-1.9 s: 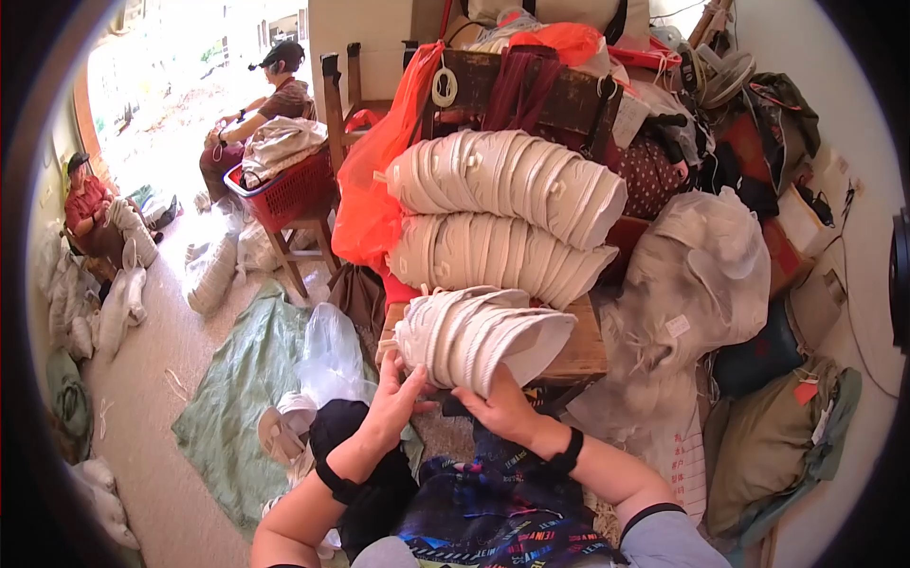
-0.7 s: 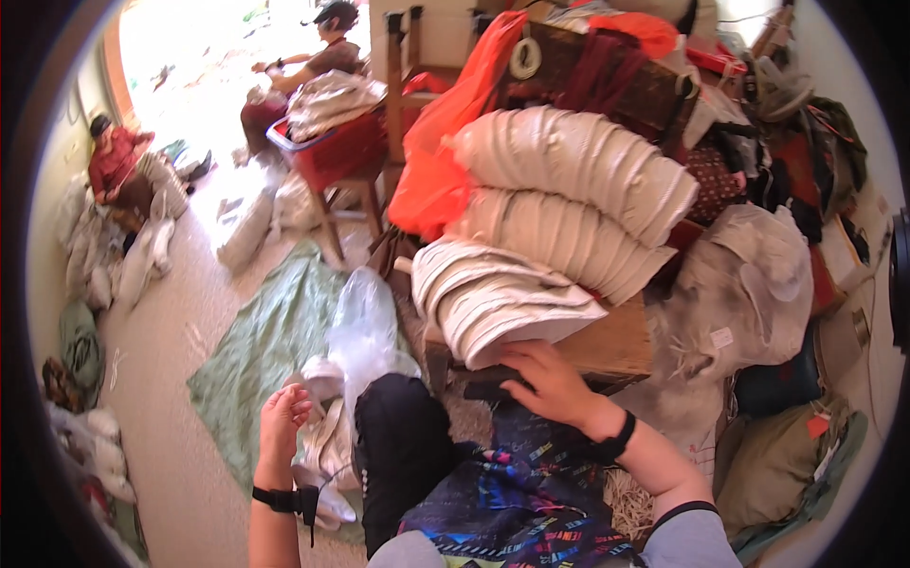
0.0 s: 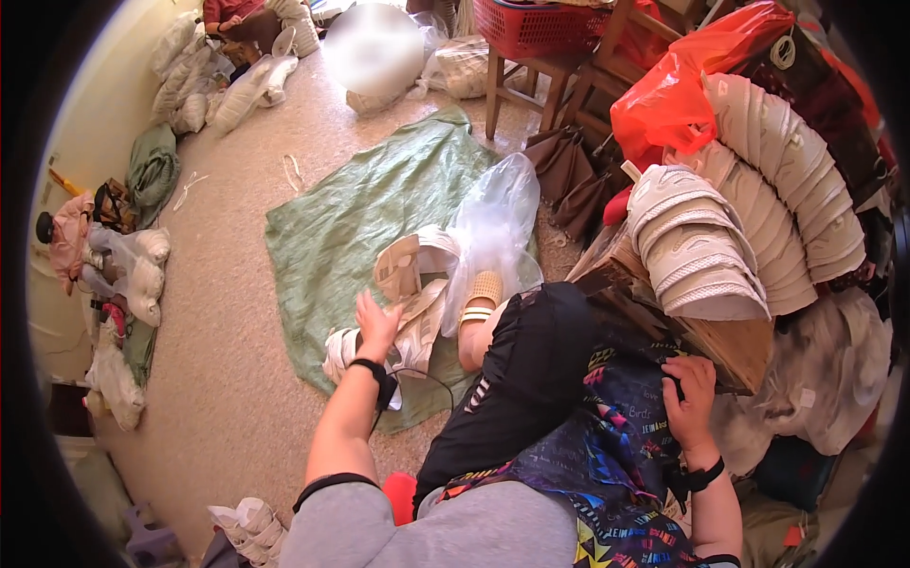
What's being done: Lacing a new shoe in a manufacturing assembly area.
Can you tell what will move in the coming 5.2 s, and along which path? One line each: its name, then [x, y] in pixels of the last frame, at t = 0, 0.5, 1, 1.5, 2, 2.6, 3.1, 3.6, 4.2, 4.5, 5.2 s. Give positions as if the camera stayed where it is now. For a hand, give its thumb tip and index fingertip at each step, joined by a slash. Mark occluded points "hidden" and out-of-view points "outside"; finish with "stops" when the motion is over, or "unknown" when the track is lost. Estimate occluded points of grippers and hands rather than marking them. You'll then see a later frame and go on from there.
beige sneaker upper: [412, 263] [411, 277] [387, 234] [636, 344] [681, 410] [668, 418] [672, 408] stops
beige sneaker upper: [431, 247] [428, 253] [501, 264] hidden hidden hidden hidden hidden hidden hidden hidden
flat beige shoelace: hidden hidden hidden hidden hidden hidden hidden [668, 493] [702, 451] [681, 452] [670, 429]
left hand: [399, 308]/[365, 287] [419, 299]/[416, 294] [348, 217]/[349, 210] [609, 470]/[622, 461] [663, 406]/[696, 374] [668, 415]/[680, 353] [667, 401]/[669, 339] [650, 385]/[675, 339] [674, 446]/[667, 451] [655, 430]/[638, 441] [664, 429]/[653, 434]
right hand: [668, 383]/[670, 370] [661, 385]/[664, 371] [646, 372]/[648, 366] [684, 389]/[631, 379] [724, 410]/[702, 387] [693, 394]/[712, 374] [642, 481]/[642, 479] [671, 483]/[672, 484] [731, 460]/[728, 462] [722, 477]/[721, 478] [679, 438]/[681, 432]

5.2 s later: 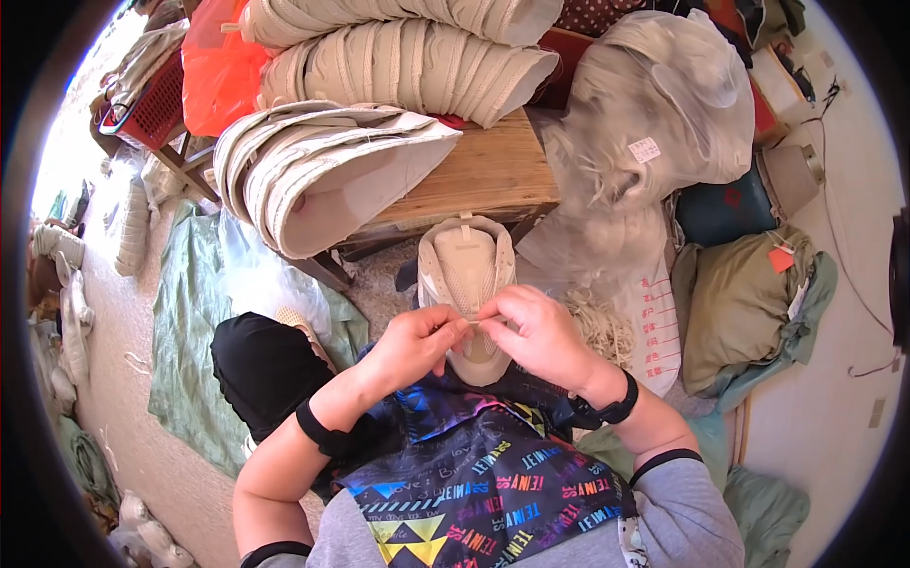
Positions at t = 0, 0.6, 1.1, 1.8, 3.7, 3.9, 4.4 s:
flat beige shoelace: [473, 321] [491, 315] [483, 314] [472, 313] [458, 315] [400, 313] [436, 321]
left hand: [466, 328]/[465, 337] [478, 345]/[466, 335] [466, 353]/[464, 311] [468, 356]/[463, 311] [420, 320]/[424, 312] [153, 338]/[149, 325] [141, 435]/[136, 425]
right hand: [489, 323]/[489, 315] [504, 313]/[511, 311] [495, 314]/[503, 311] [485, 312]/[490, 312] [482, 319]/[487, 306] [508, 316]/[514, 310] [598, 312]/[593, 310]

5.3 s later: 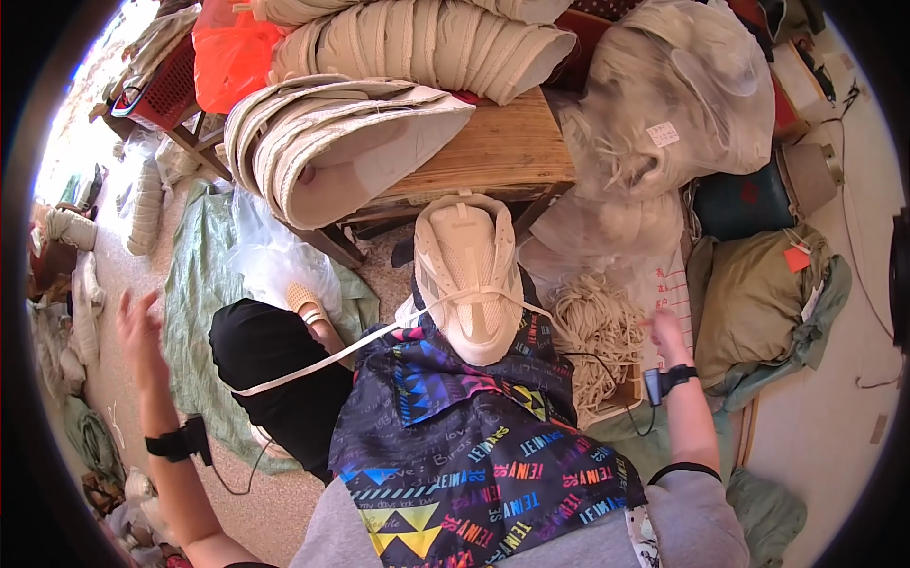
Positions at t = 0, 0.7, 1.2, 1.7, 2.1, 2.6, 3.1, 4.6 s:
flat beige shoelace: [462, 295] [470, 292] [468, 293] [471, 293] [470, 293] [470, 292] [469, 289] [486, 286]
left hand: [143, 317]/[140, 299] [449, 303]/[444, 322] [442, 303]/[443, 324] [446, 308]/[435, 319] [443, 317]/[438, 314] [441, 311]/[442, 288] [446, 287]/[433, 287] [475, 278]/[476, 274]
right hand: [655, 313]/[652, 310] [496, 292]/[498, 303] [498, 293]/[508, 295] [502, 304]/[511, 303] [512, 303]/[517, 297] [510, 301]/[489, 267] [504, 301]/[493, 269] [499, 309]/[503, 280]

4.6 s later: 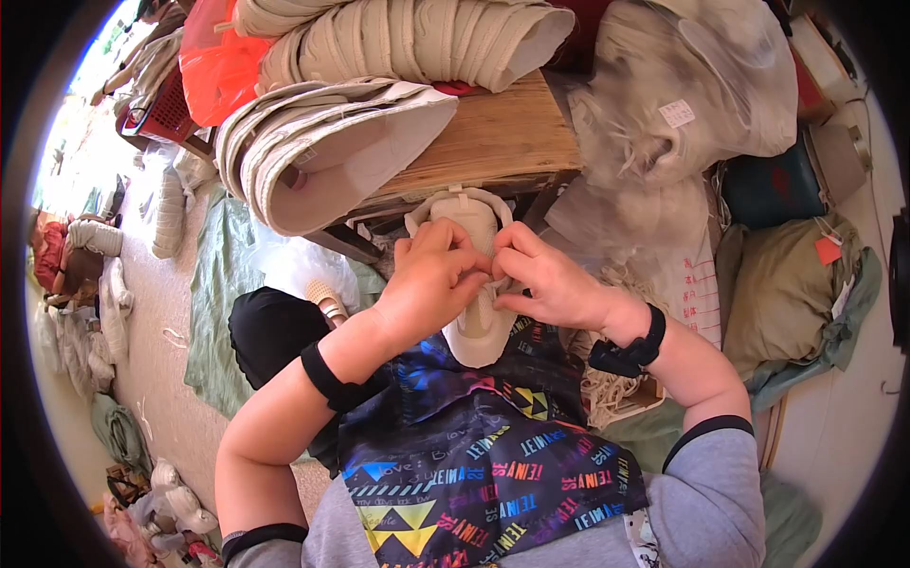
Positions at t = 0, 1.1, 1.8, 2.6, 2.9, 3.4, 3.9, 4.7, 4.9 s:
beige sneaker upper: [471, 277] [467, 276] [451, 275] [451, 275] [451, 275] [468, 273] stops
flat beige shoelace: [489, 284] [468, 289] [461, 245] [503, 241] [447, 197] [449, 262] [455, 256] [416, 267] [412, 259]
left hand: [478, 275]/[480, 271] [443, 268]/[446, 251] [458, 252]/[465, 253] [474, 297]/[493, 307] [320, 246]/[374, 281] [438, 296]/[431, 295] [443, 290]/[422, 284] [371, 183]/[375, 265] [396, 167]/[408, 259]
right hand: [504, 308]/[506, 278] [483, 271]/[495, 265] [460, 249]/[449, 239] unknown

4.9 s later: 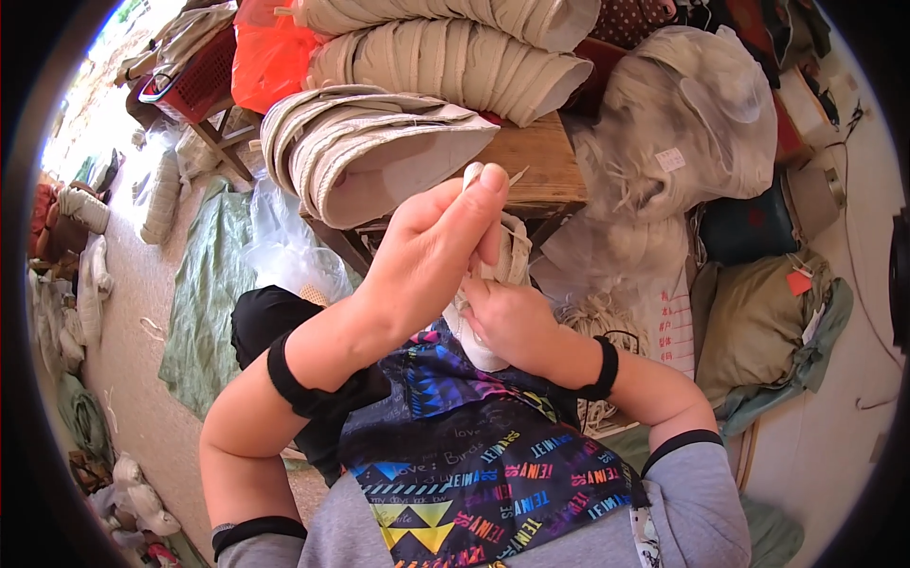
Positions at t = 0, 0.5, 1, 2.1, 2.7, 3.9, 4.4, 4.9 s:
flat beige shoelace: [491, 248] [427, 210] [412, 213] [474, 290] [489, 297] [486, 298] [487, 301] [507, 285]
left hand: [493, 171]/[482, 250] [306, 58]/[301, 202] [232, 169]/[284, 151] [386, 259]/[400, 256] [462, 294]/[451, 300] [452, 295]/[465, 268] [469, 289]/[462, 287] [516, 293]/[509, 302]
right hand: [470, 314]/[471, 299] [478, 320]/[481, 312] [556, 199]/[537, 188] [568, 264]/[563, 260] [519, 290]/[527, 293] [520, 288]/[514, 273] [503, 287]/[511, 281] [497, 258]/[502, 269]

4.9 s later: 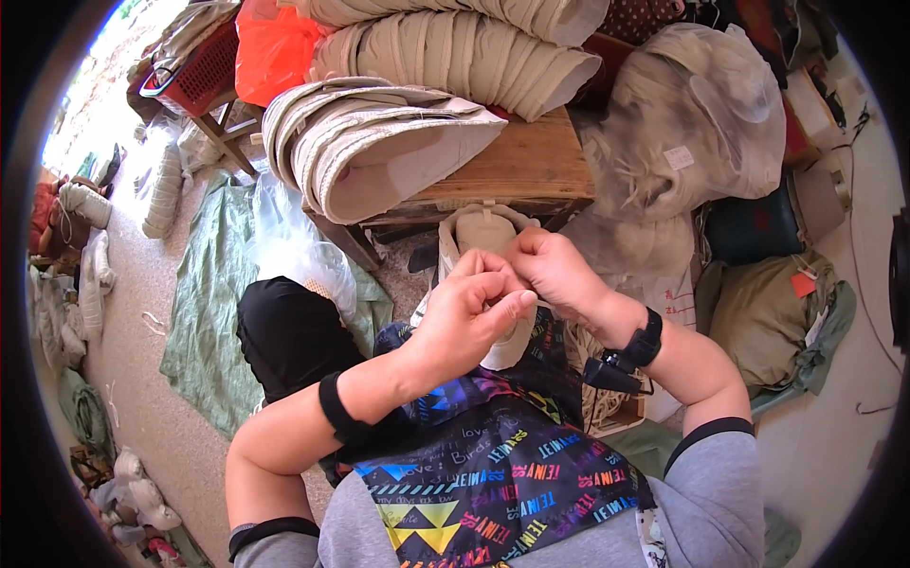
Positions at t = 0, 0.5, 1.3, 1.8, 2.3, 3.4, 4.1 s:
flat beige shoelace: [512, 284] [476, 270] [567, 288] [482, 283] [517, 274] [486, 278] [489, 282]
left hand: [521, 292]/[513, 301] [463, 257]/[460, 228] [544, 338]/[531, 355] [455, 166]/[471, 255] [421, 123]/[461, 271] [217, 249]/[215, 245] [276, 255]/[299, 250]
right hand: [501, 256]/[506, 267] [487, 259]/[482, 249] unknown

